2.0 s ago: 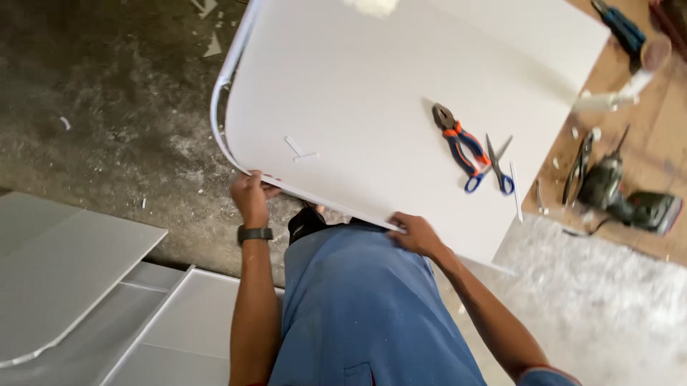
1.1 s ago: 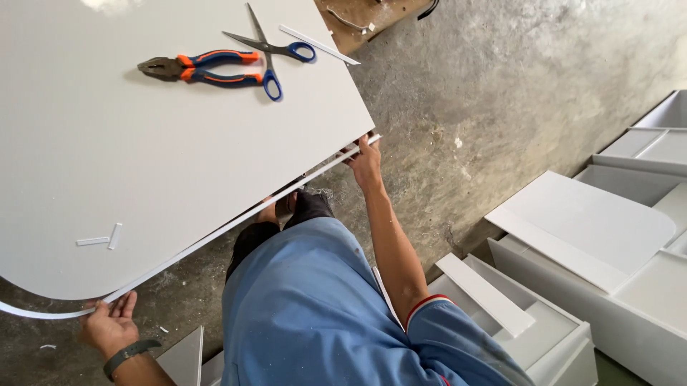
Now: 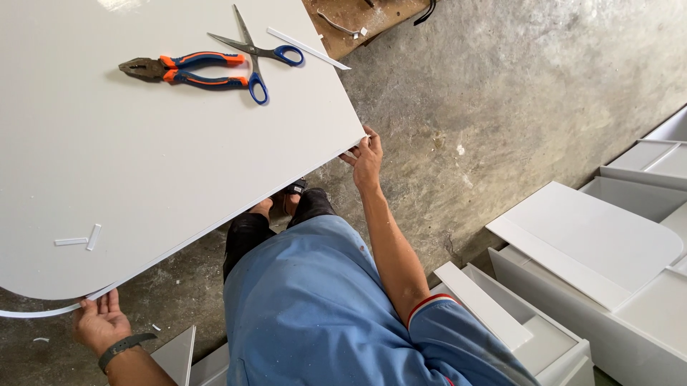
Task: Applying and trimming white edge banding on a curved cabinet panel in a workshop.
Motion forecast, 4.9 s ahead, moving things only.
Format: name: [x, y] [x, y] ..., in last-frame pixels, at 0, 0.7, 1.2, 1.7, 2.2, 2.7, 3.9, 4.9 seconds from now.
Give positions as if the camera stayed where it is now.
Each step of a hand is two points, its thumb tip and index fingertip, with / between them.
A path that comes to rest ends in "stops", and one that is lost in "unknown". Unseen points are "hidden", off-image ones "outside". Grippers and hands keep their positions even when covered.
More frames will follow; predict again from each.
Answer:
long white edge banding strip: [28, 314] outside [13, 314] [30, 307] [37, 311] outside [23, 298] [49, 275]
left hand: [82, 303]/[83, 291] [102, 289]/[101, 285] [104, 282]/[106, 276] [104, 275]/[109, 266] [118, 256]/[103, 261] [122, 255]/[127, 250] [124, 248]/[104, 283] [95, 286]/[98, 269]
right hand: [367, 135]/[361, 127] [361, 131]/[359, 121] [361, 128]/[358, 121] [362, 123]/[358, 112] [337, 145]/[360, 122] [334, 145]/[363, 118] [336, 138]/[369, 109] [346, 128]/[376, 100]

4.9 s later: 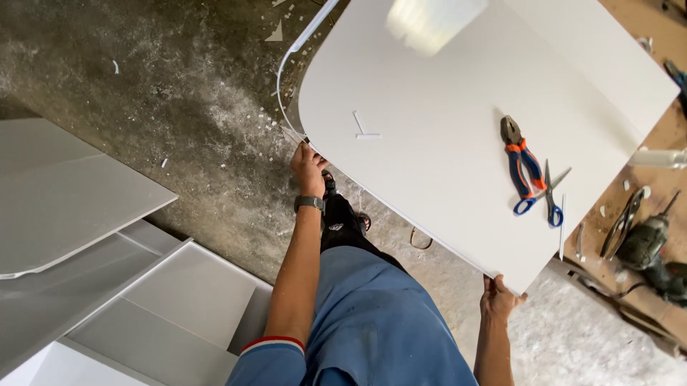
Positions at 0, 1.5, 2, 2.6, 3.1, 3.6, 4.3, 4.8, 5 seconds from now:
long white edge banding strip: [280, 96] [296, 90] [289, 91] [291, 96] [285, 91] [280, 86] stops
left hand: [303, 143]/[308, 135] [312, 136]/[316, 134] [302, 133]/[308, 134] [312, 142]/[311, 140] [313, 140]/[312, 140] [310, 135]/[316, 138] [317, 147]/[315, 135] stops
right hand: [497, 276]/[528, 288] [329, 159]/[331, 122] [326, 160]/[330, 122] [329, 161]/[331, 122] [330, 163]/[333, 124] stops

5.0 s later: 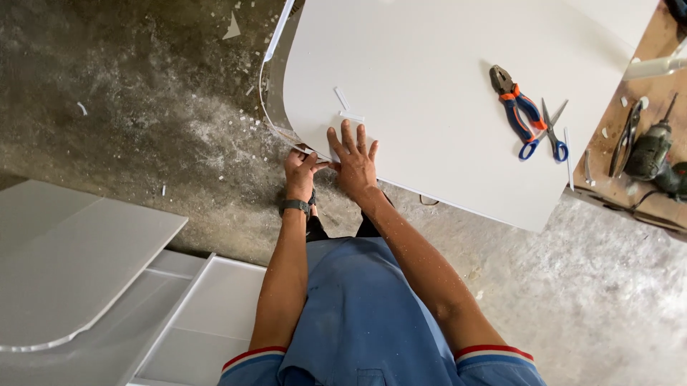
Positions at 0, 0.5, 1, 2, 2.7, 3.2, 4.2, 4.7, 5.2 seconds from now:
long white edge banding strip: [262, 103] [270, 120] [264, 125] stops
left hand: [317, 153]/[315, 143] [308, 157]/[310, 149] [307, 162]/[309, 159] [301, 166]/[304, 161] [293, 162]/[308, 162] [299, 172]/[300, 161] [316, 171]/[309, 156] [324, 169]/[307, 157] [322, 168]/[302, 164]
right hand: [334, 166]/[329, 129] [339, 176]/[332, 136] [329, 174]/[332, 168] [327, 175]/[329, 166] [327, 172]/[328, 165] [315, 164]/[302, 154] [309, 167]/[312, 160] [302, 158]/[314, 160] [322, 166]/[316, 160]

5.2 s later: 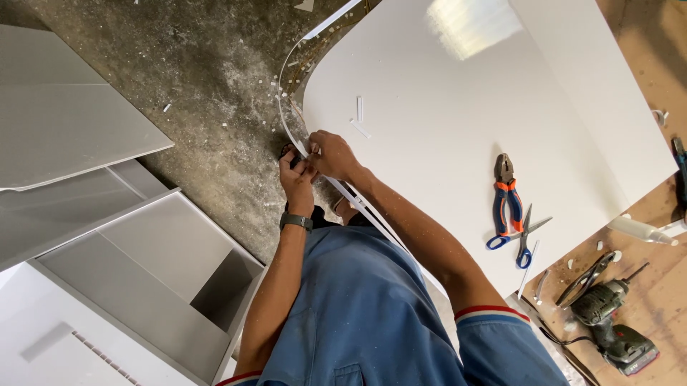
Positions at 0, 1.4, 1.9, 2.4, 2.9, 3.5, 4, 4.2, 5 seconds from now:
long white edge banding strip: [280, 91] [280, 96] [278, 92] [280, 91] [279, 91] [285, 90] [286, 76] [289, 81] [294, 85]
blue-handled scissors: [523, 235] [523, 235] [523, 235] [523, 235] [523, 235] [523, 235] [523, 235] [522, 238] [515, 253]
left hand: [313, 160]/[298, 147] [311, 154]/[314, 159] [322, 161]/[309, 155] [318, 166]/[305, 155] [317, 163]/[312, 163] [309, 164]/[304, 144] [303, 151]/[312, 148] [311, 148]/[308, 136] [313, 146]/[310, 149]
right hand: [314, 158]/[312, 150] [319, 173]/[316, 153] [306, 146]/[301, 139] [317, 148]/[306, 137] [316, 154]/[314, 150] [329, 158]/[321, 141] [514, 245]/[548, 250] [500, 250]/[530, 255] [501, 268]/[523, 260]

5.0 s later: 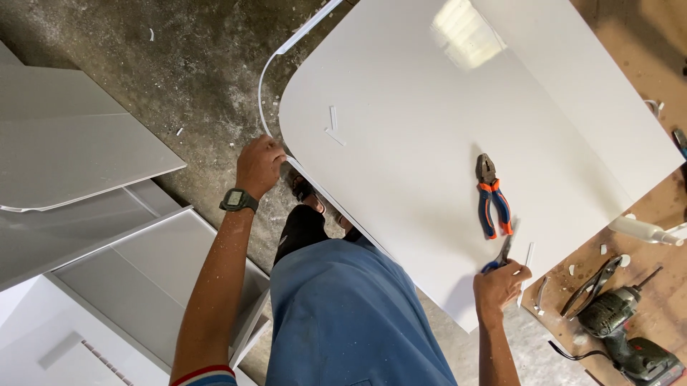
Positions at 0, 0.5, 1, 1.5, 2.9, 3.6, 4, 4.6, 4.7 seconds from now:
long white edge banding strip: [260, 99] [259, 104] [260, 105] [255, 112] [266, 106] [221, 114] [238, 116] [240, 116] [245, 117]
blue-handled scissors: [502, 255] [521, 257] [488, 245] stops
left hand: [283, 155]/[281, 158] [280, 158]/[279, 157] [284, 158]/[284, 156] [304, 169]/[278, 161] [331, 23]/[330, 36] [278, 30]/[280, 39] [303, 20]/[305, 31] [307, 23]/[310, 35] [314, 22]/[319, 32]
right hand: [488, 271]/[511, 263] [506, 259]/[520, 257] [475, 240]/[505, 241] [333, 188]/[330, 172] [279, 163]/[279, 155] [270, 180]/[274, 165] [272, 180]/[277, 169] stops

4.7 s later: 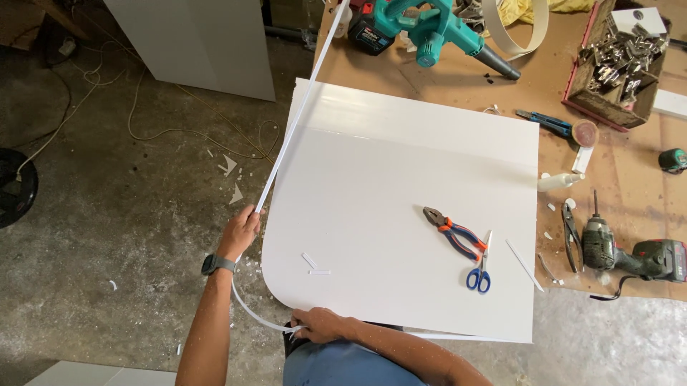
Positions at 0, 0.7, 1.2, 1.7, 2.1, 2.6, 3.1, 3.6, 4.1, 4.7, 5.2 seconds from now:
long white edge banding strip: [247, 310] [254, 306] [258, 314] [265, 307] [266, 309] [259, 290] stops
left hand: [256, 212]/[263, 214] [257, 205]/[266, 201] [274, 209]/[283, 208] [275, 197]/[283, 197] [284, 195]/[287, 191] [232, 296]/[236, 285] [308, 323]/[301, 310] [314, 328]/[296, 313] [311, 315]/[307, 310] stops
right hand: [298, 337]/[296, 327] [302, 336]/[297, 325] [304, 340]/[299, 330] [305, 336]/[298, 325] [295, 331]/[297, 324] [301, 323]/[304, 316] [295, 319]/[301, 315] [297, 325]/[296, 313] [307, 315]/[289, 323] [296, 302]/[300, 300] [302, 311]/[295, 311]

